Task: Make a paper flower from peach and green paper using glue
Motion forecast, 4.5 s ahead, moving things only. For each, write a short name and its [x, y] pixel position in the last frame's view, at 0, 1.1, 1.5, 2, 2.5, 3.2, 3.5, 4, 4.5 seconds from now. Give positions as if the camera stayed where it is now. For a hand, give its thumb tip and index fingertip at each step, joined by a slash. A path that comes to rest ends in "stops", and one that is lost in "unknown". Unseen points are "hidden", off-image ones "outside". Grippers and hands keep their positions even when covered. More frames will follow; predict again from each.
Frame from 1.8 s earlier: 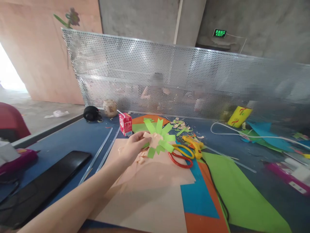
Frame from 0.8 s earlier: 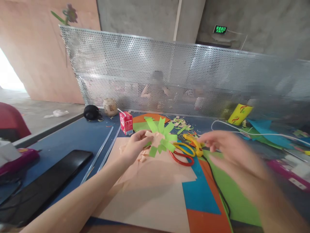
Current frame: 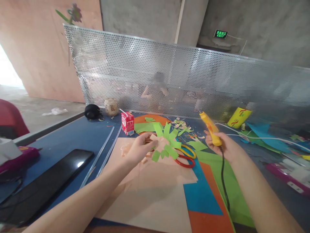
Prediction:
green and peach paper flower: [163, 143] [160, 141] [159, 143] [159, 143] [159, 143] [160, 142] [159, 141] [159, 140] [156, 139]
yellow hot glue gun: [211, 129] [191, 137] [187, 141] [187, 142] [186, 142] [188, 140] [187, 139] [184, 139] [182, 135]
left hand: [159, 142]/[159, 137] [156, 141]/[154, 131] [157, 142]/[155, 131] [157, 142]/[155, 131] [155, 142]/[154, 132] [155, 141]/[154, 132] [155, 141]/[153, 132] [154, 138]/[152, 131] [152, 138]/[150, 132]
right hand: [211, 135]/[209, 134] [186, 147]/[182, 148] [183, 149]/[180, 150] [183, 151]/[181, 152] [183, 151]/[180, 150] [184, 149]/[182, 147] [185, 149]/[182, 147] [183, 147]/[181, 148] [183, 142]/[182, 144]

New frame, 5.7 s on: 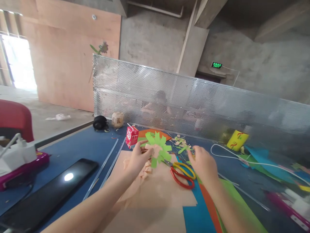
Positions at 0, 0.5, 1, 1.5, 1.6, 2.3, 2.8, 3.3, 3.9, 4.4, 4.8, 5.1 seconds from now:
green and peach paper flower: [156, 150] [159, 148] [178, 148] [174, 157] [174, 157] [185, 162] [185, 165] [186, 166] [179, 162] [184, 165] [177, 159] [174, 159]
yellow hot glue gun: [192, 154] [204, 165] stops
left hand: [154, 148]/[149, 142] [157, 149]/[149, 141] [150, 143]/[148, 133] [155, 146]/[160, 140] [157, 150]/[160, 141] [167, 165]/[179, 163] [170, 168]/[183, 164] [170, 174]/[180, 164] [167, 170]/[172, 155] [166, 167]/[172, 154] [165, 164]/[171, 151] [162, 154]/[164, 146]
right hand: [189, 154]/[192, 153] [168, 157]/[165, 154] [180, 153]/[180, 152] [178, 161]/[178, 160] [178, 161]/[177, 158] [191, 163]/[189, 159] [191, 167]/[188, 161] [196, 169]/[189, 163] unknown

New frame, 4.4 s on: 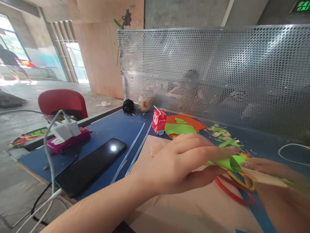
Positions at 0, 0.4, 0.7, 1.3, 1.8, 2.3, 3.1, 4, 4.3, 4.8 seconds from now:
green and peach paper flower: [254, 173] [251, 166] [227, 158] [219, 155] [217, 155] [218, 154] [219, 154] [223, 156] [225, 157] [230, 154]
left hand: [221, 174]/[239, 154] [218, 168]/[233, 148] [207, 148]/[209, 136] [200, 139]/[198, 137] [198, 137]/[196, 140] [197, 139]/[195, 141] [199, 139]/[197, 142] [200, 158]/[198, 159] [206, 163]/[197, 166] [205, 155]/[200, 160]

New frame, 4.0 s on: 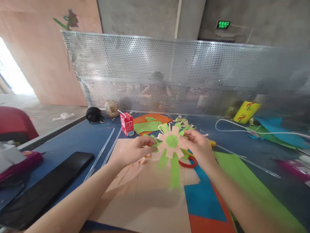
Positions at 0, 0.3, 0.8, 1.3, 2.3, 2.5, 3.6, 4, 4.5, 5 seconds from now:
green and peach paper flower: [171, 141] [173, 141] [176, 138] [174, 140] [171, 140] [177, 131] [169, 139] [171, 149] [172, 151] [170, 157]
left hand: [156, 148]/[156, 149] [161, 150]/[157, 154] [159, 144]/[158, 149] [159, 145]/[159, 149] [160, 146]/[158, 151] [150, 133]/[155, 139] [155, 141]/[153, 133] [156, 152]/[163, 145] [160, 157]/[169, 149] [164, 150]/[164, 143]
right hand: [180, 137]/[181, 135] [182, 137]/[183, 136] [185, 135]/[187, 135] [183, 135]/[185, 135] [179, 139]/[180, 136] [186, 134]/[187, 131] [188, 150]/[187, 143] [177, 151]/[175, 146] [178, 152]/[176, 148] [173, 153]/[171, 153]

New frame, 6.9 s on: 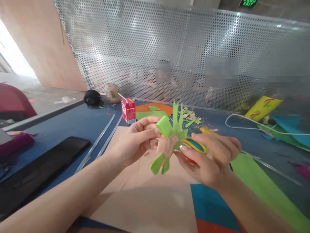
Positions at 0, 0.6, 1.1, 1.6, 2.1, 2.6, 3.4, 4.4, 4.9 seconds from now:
green and peach paper flower: [170, 139] [179, 140] [180, 134] [178, 136] [177, 132] [170, 129] [169, 130] [190, 111] [202, 106]
left hand: [159, 129]/[161, 121] [158, 127]/[158, 119] [159, 126]/[159, 122] [159, 134]/[163, 126] [164, 139]/[162, 130] [163, 136]/[159, 125] [160, 136]/[156, 124] [158, 136]/[158, 131] [153, 132]/[154, 132]
right hand: [182, 151]/[184, 155] [191, 143]/[191, 139] [182, 141]/[182, 141] [181, 141]/[183, 142] [186, 133]/[188, 125] [183, 135]/[185, 124] [181, 137]/[184, 131] [201, 122]/[203, 119] [212, 119]/[216, 118]

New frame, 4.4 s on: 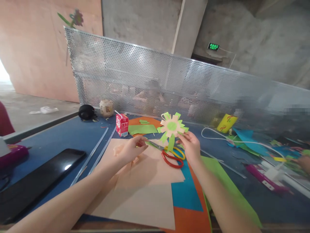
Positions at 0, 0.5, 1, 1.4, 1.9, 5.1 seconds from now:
green and peach paper flower: [171, 126] [180, 123] [198, 122] [180, 122] [165, 135] [152, 142]
left hand: [148, 145]/[148, 142] [144, 143]/[145, 143] [141, 137]/[142, 138] [142, 138]/[143, 138] [137, 131]/[137, 133] [141, 132]/[137, 131]
right hand: [179, 134]/[181, 132] [186, 132]/[190, 131] [199, 131]/[203, 131] [187, 133]/[189, 131] [175, 141]/[176, 137] [136, 160]/[134, 155]

